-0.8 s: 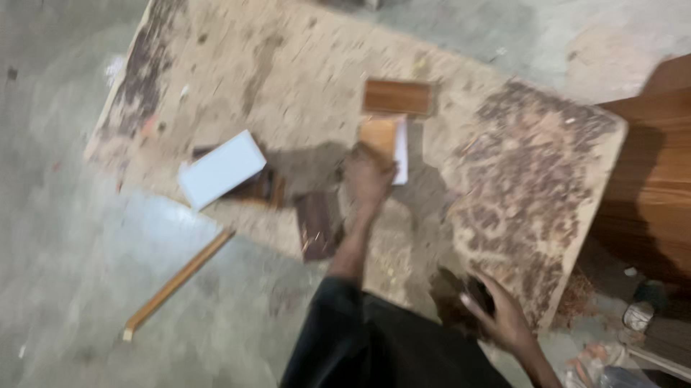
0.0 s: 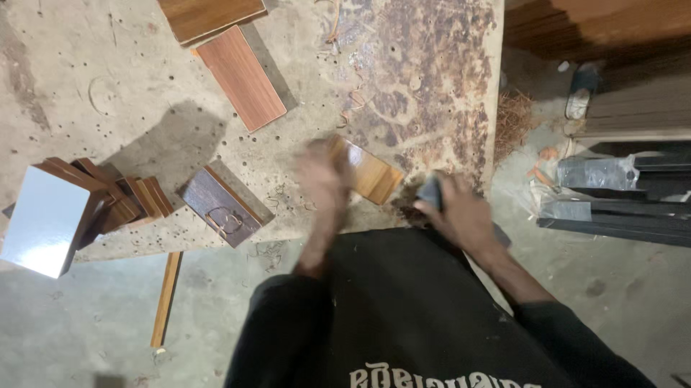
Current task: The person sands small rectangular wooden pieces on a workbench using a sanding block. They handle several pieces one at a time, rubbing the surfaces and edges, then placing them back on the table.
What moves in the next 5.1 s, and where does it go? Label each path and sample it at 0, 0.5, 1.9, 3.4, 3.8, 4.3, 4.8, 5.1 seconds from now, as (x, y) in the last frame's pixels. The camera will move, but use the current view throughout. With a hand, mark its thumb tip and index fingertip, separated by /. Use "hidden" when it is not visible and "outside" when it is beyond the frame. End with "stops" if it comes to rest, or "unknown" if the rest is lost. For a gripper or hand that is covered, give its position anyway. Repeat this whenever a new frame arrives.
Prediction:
yellow-brown rectangular wooden piece: (365, 171) (385, 171) (380, 200) (367, 178) (368, 155) (370, 162) (361, 170) (366, 174)
dark gray flat sanding tool: (459, 213) (450, 216) (439, 178) (435, 205) (434, 180) (425, 140) (431, 147) (405, 92)
left hand: (352, 146)/(333, 132) (375, 143)/(382, 129) (358, 153)/(346, 138) (353, 141)/(349, 130) (360, 121)/(364, 111) (351, 126)/(361, 113) (376, 123)/(348, 94) (373, 139)/(346, 100)
right hand: (416, 209)/(436, 174) (400, 197)/(418, 175) (389, 179)/(391, 148) (387, 192)/(402, 170) (375, 161)/(397, 141) (369, 139)/(383, 111) (387, 148)/(387, 131) (379, 124)/(358, 116)

